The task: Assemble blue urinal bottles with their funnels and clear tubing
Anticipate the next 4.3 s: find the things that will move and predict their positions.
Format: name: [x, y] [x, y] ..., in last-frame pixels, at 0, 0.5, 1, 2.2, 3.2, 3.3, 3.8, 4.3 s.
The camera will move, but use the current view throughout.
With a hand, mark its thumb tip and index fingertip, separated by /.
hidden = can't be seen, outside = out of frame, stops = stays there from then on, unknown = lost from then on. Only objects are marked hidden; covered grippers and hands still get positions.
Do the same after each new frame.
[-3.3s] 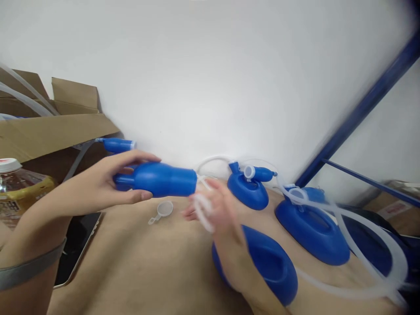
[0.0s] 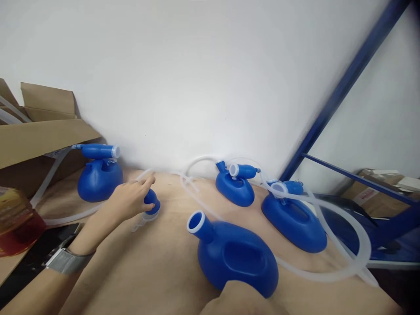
blue funnel with handle: [151, 201] [151, 210] [147, 216] [204, 220] [232, 244] [234, 243] [185, 178] [191, 182]
translucent funnel cap with tab: [151, 215] [151, 215] [147, 228] [261, 233] [288, 221] [283, 214] [216, 149] [222, 153]
left hand: [151, 199]/[153, 183] [150, 208]/[159, 197] [155, 205]/[156, 197] [194, 196]/[185, 190] [220, 264]/[221, 201] [224, 261]/[226, 200] [200, 186]/[184, 162] [205, 197]/[189, 166]

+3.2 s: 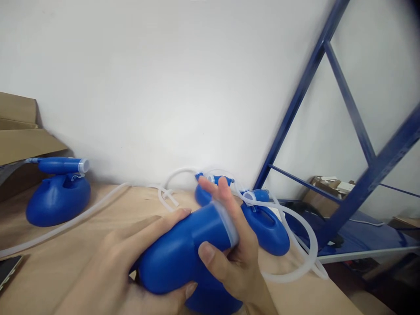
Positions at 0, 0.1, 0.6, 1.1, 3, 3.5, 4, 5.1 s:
blue funnel with handle: [184, 249] [185, 247] [152, 192] [157, 196] [116, 224] stops
translucent funnel cap with tab: [227, 223] [225, 219] [180, 165] [185, 168] [138, 212] stops
blue urinal bottle: [213, 296] [213, 296] [213, 296] [213, 296] [213, 296] [213, 296] [213, 296] [207, 288]
clear tube with bottle cap: hidden hidden hidden hidden [169, 197] [154, 152] [140, 195] [138, 199]
clear corrugated tube: [282, 277] [282, 277] [282, 277] [282, 277] [268, 275] [266, 275] [285, 280] [277, 280]
left hand: [182, 274]/[187, 212] [186, 270]/[190, 211] [166, 199]/[156, 177] [170, 209]/[161, 180] [176, 193]/[173, 189] [149, 141]/[155, 139] [144, 220]/[153, 200] [162, 250]/[162, 228]
right hand: [201, 241]/[220, 179] [208, 235]/[225, 179] [204, 208]/[206, 196] [203, 205]/[192, 197] [195, 239]/[196, 234] [197, 225]/[198, 218] [217, 208]/[216, 203] [184, 230]/[180, 244]

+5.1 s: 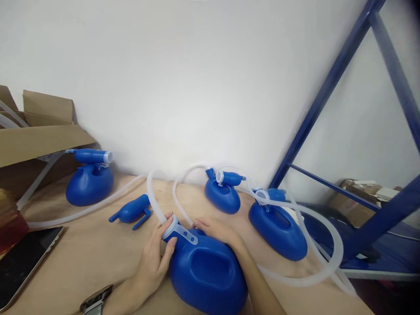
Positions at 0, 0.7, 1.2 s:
clear tube with bottle cap: [152, 188] [164, 184] [163, 186]
left hand: [171, 236]/[172, 217] [175, 223]/[182, 205] [182, 221]/[182, 205]
right hand: [193, 221]/[189, 234] [185, 225]/[181, 209] [184, 236]/[177, 212]

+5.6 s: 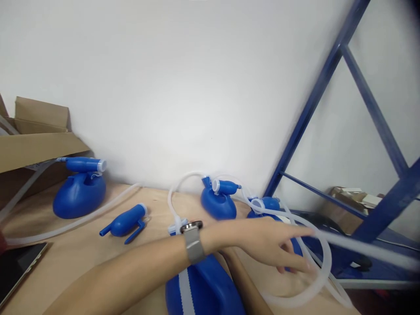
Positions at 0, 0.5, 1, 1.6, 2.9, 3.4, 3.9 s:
blue funnel with handle: [127, 221] [136, 220] [147, 206] [152, 193] hidden hidden [170, 208]
translucent funnel cap with tab: [144, 210] [145, 212] [160, 193] [118, 180] hidden hidden [129, 206]
clear tube with bottle cap: [341, 242] [320, 178] [319, 151] [318, 192] [341, 219] [343, 223] [369, 212]
left hand: [323, 276]/[314, 222] [141, 230]/[143, 211] [153, 203]/[155, 188] [149, 207]/[135, 164] unknown

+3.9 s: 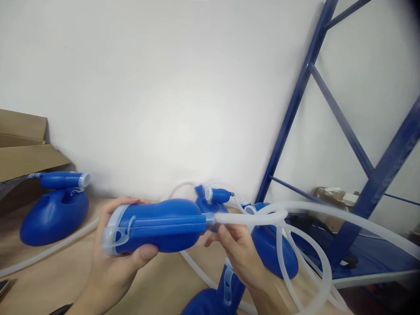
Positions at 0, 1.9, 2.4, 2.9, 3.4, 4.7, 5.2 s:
blue funnel with handle: [161, 227] hidden hidden hidden [210, 250] [213, 216] [213, 216]
translucent funnel cap with tab: [114, 231] hidden hidden hidden [198, 279] [197, 218] [197, 218]
blue urinal bottle: [210, 303] [210, 303] [210, 303] [186, 297] [217, 299] [201, 247] [201, 247]
clear tube with bottle cap: hidden [382, 257] [398, 261] [375, 269] [272, 248] stops
blue urinal bottle: [54, 217] [54, 217] [54, 217] [54, 217] [54, 217] [58, 215] [104, 220]
blue funnel with handle: [62, 180] [62, 180] [62, 180] [62, 180] [62, 180] [60, 180] [108, 185]
clear tube with bottle cap: [39, 257] [39, 257] [39, 257] [39, 257] [39, 257] [51, 250] [64, 274]
right hand: [216, 223]/[203, 224] [238, 221]/[233, 215] [204, 257]/[201, 264] [213, 263]/[218, 217] [214, 277]/[217, 268] unknown

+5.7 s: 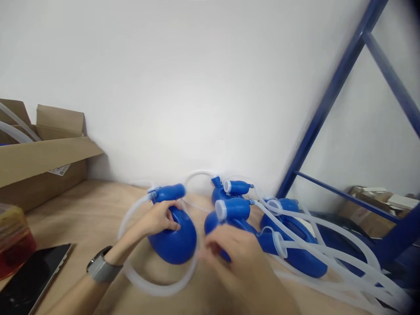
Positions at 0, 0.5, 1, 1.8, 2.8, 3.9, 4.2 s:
blue urinal bottle: [173, 234] [190, 277] [190, 268] stops
blue funnel with handle: [170, 192] [174, 217] [181, 219] [192, 212] [189, 214] [181, 224] [183, 222]
clear tube with bottle cap: [151, 288] [143, 298] [148, 299] [163, 279] [162, 284] [119, 287] [139, 285]
left hand: [179, 226]/[180, 211] [198, 284]/[198, 267] [164, 226]/[152, 234] [179, 223]/[168, 232] [186, 222]/[178, 205] [172, 223]/[150, 245] [166, 240]/[149, 247]

